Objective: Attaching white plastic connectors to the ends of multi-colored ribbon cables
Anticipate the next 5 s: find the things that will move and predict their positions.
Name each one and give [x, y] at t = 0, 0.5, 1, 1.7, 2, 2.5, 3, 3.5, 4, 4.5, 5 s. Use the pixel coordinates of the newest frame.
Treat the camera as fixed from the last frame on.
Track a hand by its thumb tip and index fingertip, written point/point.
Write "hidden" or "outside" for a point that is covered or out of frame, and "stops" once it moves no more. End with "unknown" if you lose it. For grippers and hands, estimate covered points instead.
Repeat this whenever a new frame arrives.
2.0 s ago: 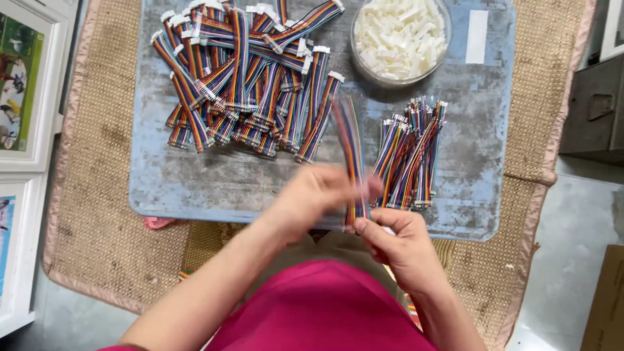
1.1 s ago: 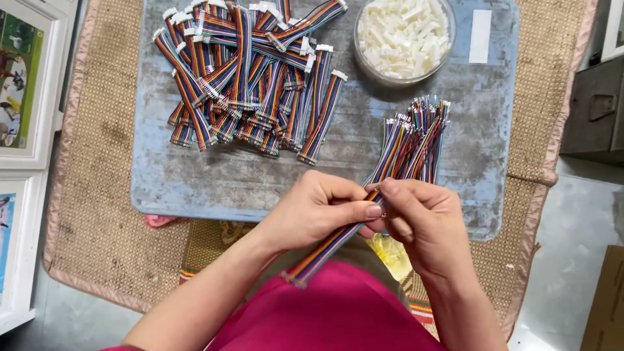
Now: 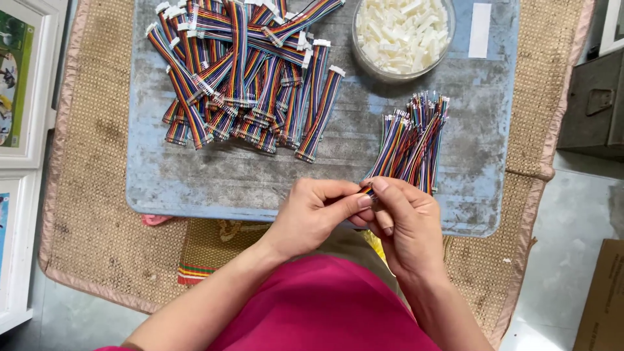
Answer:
rainbow ribbon cable: [331, 219] [315, 216] [312, 232] [313, 234] [316, 231] [313, 230] stops
white plastic connector: hidden [378, 197] [364, 217] [374, 220] [375, 222] [372, 222] [371, 224] [373, 230] [371, 225] stops
left hand: [369, 200]/[376, 205] [354, 197]/[359, 200] [359, 233]/[367, 231] [356, 238]/[365, 238] [355, 235]/[360, 236] [354, 234]/[358, 235] [354, 236]/[356, 237] [353, 241]/[357, 240] [354, 239]/[356, 235] [356, 237]/[359, 236] [358, 234]/[359, 234]
right hand: [374, 181]/[362, 179] [381, 203]/[372, 173] [371, 229]/[360, 212] [378, 228]/[369, 217] [380, 229]/[368, 212] [378, 229]/[365, 213] [378, 231]/[365, 215] [378, 233]/[362, 218] [375, 230]/[365, 214] [378, 231]/[369, 213] [377, 228]/[372, 212]

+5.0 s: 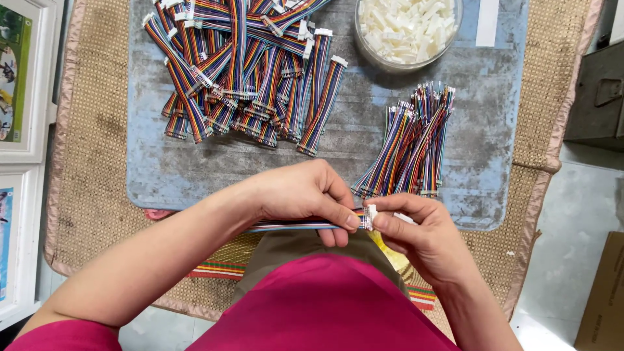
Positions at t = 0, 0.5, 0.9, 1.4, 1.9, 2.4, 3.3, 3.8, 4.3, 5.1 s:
rainbow ribbon cable: [308, 224] [310, 217] [312, 211] [308, 202] [300, 195] [300, 120] [315, 120] stops
rainbow ribbon cable: hidden hidden hidden hidden hidden hidden [382, 163] [371, 153] [340, 182] [336, 213]
white plastic connector: [371, 215] [368, 211] [373, 203] [364, 200] [363, 192] [341, 108] [325, 73] stops
left hand: [355, 228]/[357, 228] [356, 221]/[357, 223] [352, 212]/[358, 226] [350, 202]/[342, 217] [346, 194]/[332, 203] [326, 118]/[331, 118] [388, 198]/[382, 186] [380, 199]/[382, 193] [343, 130]/[352, 143] [373, 195]/[377, 200]
right hand: [375, 222]/[370, 205] [369, 215]/[366, 202] [373, 208]/[372, 198] [361, 206]/[361, 197] [366, 196]/[365, 189] [407, 165]/[399, 161] [362, 213]/[358, 211] [366, 211]/[362, 223] [346, 241]/[338, 252] [387, 168]/[365, 175]

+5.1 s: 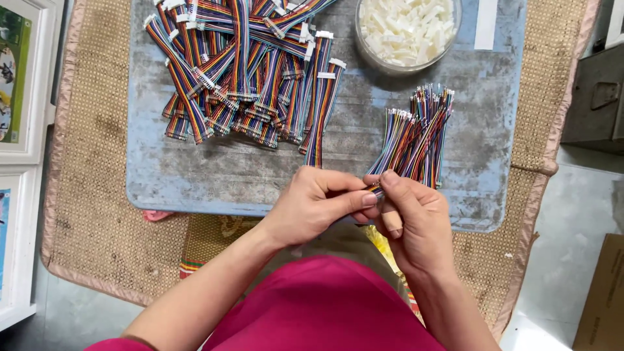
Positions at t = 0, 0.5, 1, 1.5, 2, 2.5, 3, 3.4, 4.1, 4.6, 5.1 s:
rainbow ribbon cable: [336, 216] [336, 215] [324, 208] [325, 233] [303, 211] [312, 223] [305, 228] [301, 221] [295, 223] [301, 222] [303, 215]
white plastic connector: hidden hidden [381, 205] [371, 173] [342, 152] [358, 198] [362, 207] [366, 212] [363, 213] stops
white plastic connector: hidden hidden [395, 213] [391, 205] [385, 202] [379, 199] hidden hidden [397, 214] [391, 220] [394, 220]
left hand: [374, 198]/[378, 203] [371, 195]/[373, 202] [357, 187]/[361, 188] [356, 224]/[361, 225] [329, 194]/[334, 198] [344, 212]/[347, 215] [346, 228]/[353, 228] [347, 223]/[350, 225] [345, 226]/[347, 227] [344, 221]/[348, 224] [341, 215]/[338, 230]
right hand: [388, 172]/[366, 178] [386, 173]/[357, 176] [388, 195]/[373, 161] [372, 206]/[362, 184] [345, 161]/[350, 153] [351, 209]/[349, 194] [368, 212]/[360, 200] [372, 217]/[360, 204] [365, 218]/[361, 203] [355, 216]/[356, 207] [356, 216]/[356, 205]

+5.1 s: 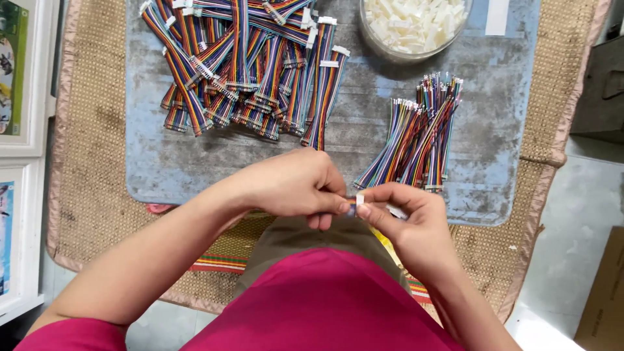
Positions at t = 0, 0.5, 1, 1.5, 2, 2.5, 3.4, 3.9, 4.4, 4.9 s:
rainbow ribbon cable: [302, 207] [298, 193] [308, 114] [317, 115] stops
rainbow ribbon cable: hidden hidden hidden [417, 147] [371, 144] [343, 170] [337, 201] [334, 208] [328, 211] [319, 217]
white plastic connector: [360, 203] [364, 186] [324, 66] [317, 69] stops
white plastic connector: [396, 212] hidden hidden hidden hidden hidden [382, 181] [375, 192] [373, 193] [380, 209]
left hand: [342, 207]/[339, 222] [349, 189]/[335, 201] [392, 194]/[368, 156] [383, 206]/[382, 168] [379, 192]/[387, 188] [345, 114]/[362, 114] [361, 190]/[369, 194] [362, 203]/[369, 202] [366, 214]/[376, 211] [362, 223]/[369, 221]
right hand: [357, 208]/[357, 196] [365, 192]/[364, 184] [428, 163]/[420, 158] [384, 177]/[372, 188] [373, 209]/[365, 213] [357, 236]/[340, 233] [381, 196]/[387, 144] [375, 200]/[367, 183] [382, 201]/[374, 181] [387, 211]/[376, 199]

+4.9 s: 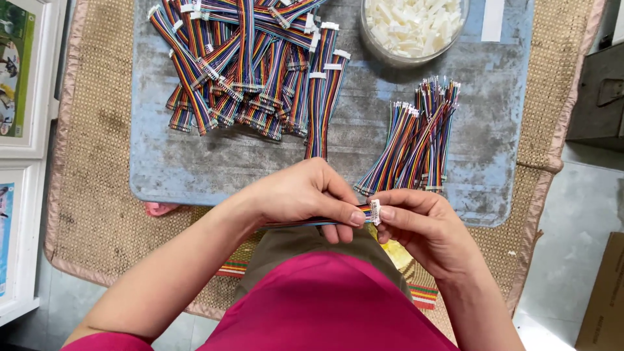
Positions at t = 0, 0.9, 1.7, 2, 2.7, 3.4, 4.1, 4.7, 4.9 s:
rainbow ribbon cable: [317, 218] [316, 212] [316, 209] [316, 197] [281, 114] [293, 96] stops
white plastic connector: [376, 212] [379, 209] [372, 207] [375, 195] [314, 80] [322, 60] stops
handful of white plastic connectors: hidden hidden hidden hidden hidden [405, 26] [447, 92] [402, 201] [410, 201]
left hand: [359, 224]/[365, 222] [359, 218]/[362, 218] [355, 214]/[343, 231] [363, 196]/[356, 212] [309, 91]/[314, 87] [321, 126]/[321, 99] [384, 170]/[368, 163] [373, 146]/[369, 148] [330, 110]/[335, 105]
right hand: [383, 213]/[372, 202] [385, 210]/[376, 197] [372, 215]/[372, 205] [376, 196]/[373, 189] [417, 92]/[413, 80] [403, 20]/[399, 12] [480, 81]/[465, 58] [382, 188]/[386, 186] [385, 191]/[381, 189]

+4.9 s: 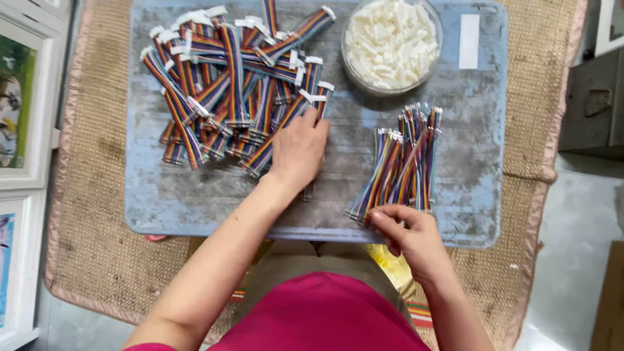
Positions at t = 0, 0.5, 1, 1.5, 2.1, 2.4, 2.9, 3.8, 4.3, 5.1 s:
rainbow ribbon cable: hidden [376, 177] [370, 162] [331, 151] [339, 151] [344, 166] [353, 157] [357, 173] [338, 223] [337, 227]
handful of white plastic connectors: [400, 225] [421, 227] [399, 230] [377, 232] [356, 222] [351, 228] hidden hidden hidden [403, 222]
left hand: [317, 138]/[322, 133] [377, 222]/[362, 186] [364, 206]/[367, 203] [331, 200]/[316, 173] [328, 186]/[313, 171] [341, 191]/[332, 194] [363, 206]/[364, 195] [364, 200]/[377, 201] [375, 198]/[376, 211] [368, 207]/[372, 205]
right hand: [374, 216]/[371, 213] [417, 194]/[400, 199] [363, 222]/[348, 217] [353, 218]/[343, 215] [335, 210]/[329, 201] [319, 217]/[319, 206] [355, 219]/[350, 223] [354, 236]/[338, 237] [403, 199]/[380, 199] [397, 185]/[370, 188]

